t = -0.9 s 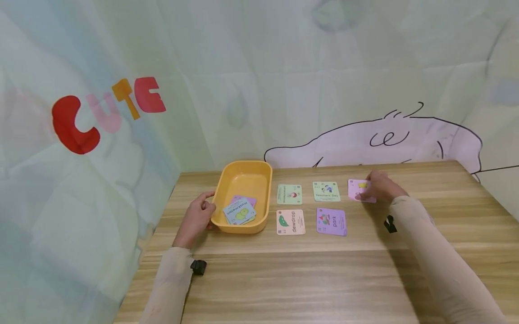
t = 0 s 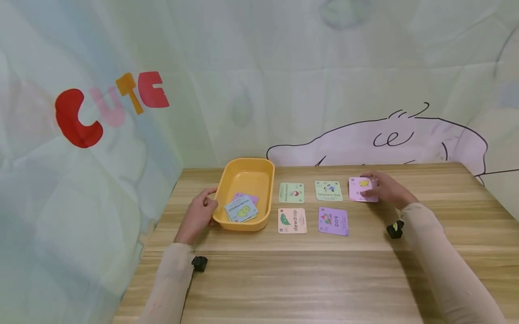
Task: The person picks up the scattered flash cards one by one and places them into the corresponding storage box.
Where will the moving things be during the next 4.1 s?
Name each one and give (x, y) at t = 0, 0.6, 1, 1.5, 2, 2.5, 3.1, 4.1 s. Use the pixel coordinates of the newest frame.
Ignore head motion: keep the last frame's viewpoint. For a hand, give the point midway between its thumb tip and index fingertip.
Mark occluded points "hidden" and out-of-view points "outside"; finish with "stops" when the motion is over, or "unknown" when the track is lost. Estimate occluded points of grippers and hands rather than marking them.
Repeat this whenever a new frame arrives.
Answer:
pink chick flash card: (363, 189) (365, 186) (361, 182) (351, 179) (339, 177) (324, 177) (307, 179) (276, 184)
right hand: (349, 185) (351, 180) (347, 177) (338, 174) (326, 172) (311, 172) (295, 174) (265, 179)

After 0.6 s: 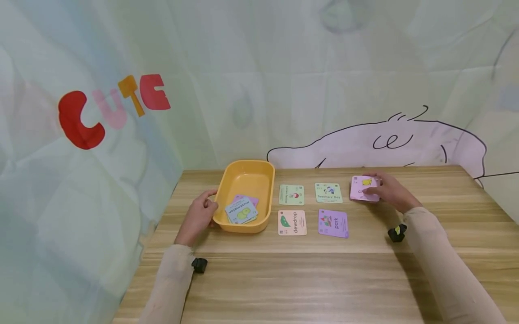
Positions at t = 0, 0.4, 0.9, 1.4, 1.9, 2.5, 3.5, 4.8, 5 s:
pink chick flash card: (365, 188) (361, 184) (351, 181) (339, 179) (324, 179) (307, 181) (276, 186) (250, 191) (249, 191)
right hand: (351, 183) (347, 179) (338, 176) (326, 174) (311, 174) (295, 176) (265, 181) (239, 186) (240, 187)

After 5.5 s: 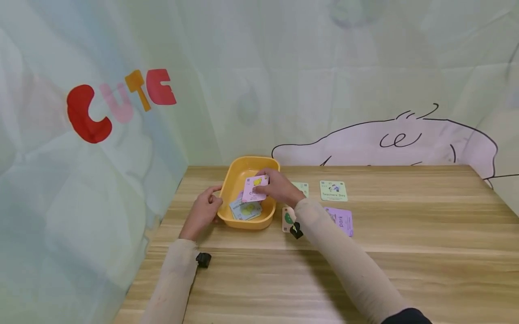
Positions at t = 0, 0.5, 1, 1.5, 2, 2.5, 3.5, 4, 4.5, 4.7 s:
pink chick flash card: (255, 188) (256, 189) (254, 192) (246, 207) stops
right hand: (245, 184) (246, 184) (245, 185) (245, 184) (254, 182) (279, 186) (322, 205) (326, 218) stops

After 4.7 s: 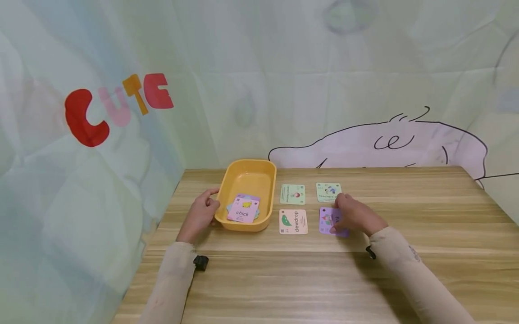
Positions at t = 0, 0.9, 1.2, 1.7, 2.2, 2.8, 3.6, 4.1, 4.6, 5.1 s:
purple park flash card: (334, 221) (331, 216) (329, 211) (318, 204) (305, 201) (285, 198) (267, 197) (257, 198) (249, 198) (248, 199)
right hand: (323, 219) (318, 208) (315, 203) (305, 196) (291, 194) (272, 191) (255, 190) (246, 191) (238, 191) (237, 193)

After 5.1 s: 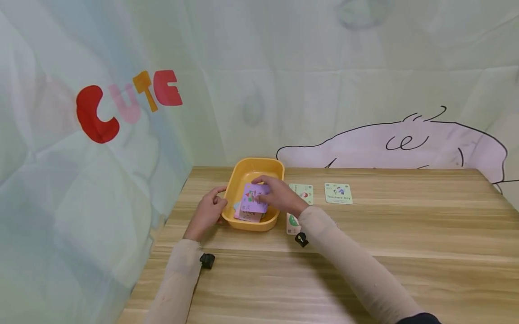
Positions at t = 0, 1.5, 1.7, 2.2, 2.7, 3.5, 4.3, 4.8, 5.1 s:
purple park flash card: (255, 198) (256, 199) (256, 199) (255, 199) (255, 199) (255, 199) (248, 208) stops

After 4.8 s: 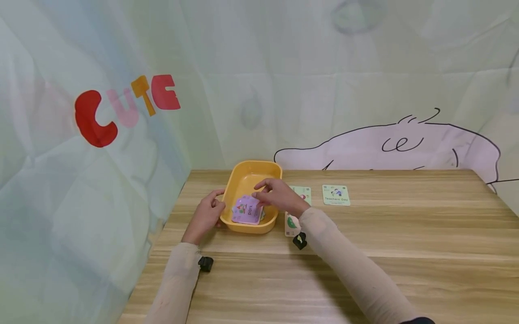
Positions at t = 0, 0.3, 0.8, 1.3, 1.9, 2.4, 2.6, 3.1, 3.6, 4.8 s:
right hand: (245, 192) (246, 191) (254, 192) (274, 195) (306, 191) (320, 183) (321, 183) (319, 189) stops

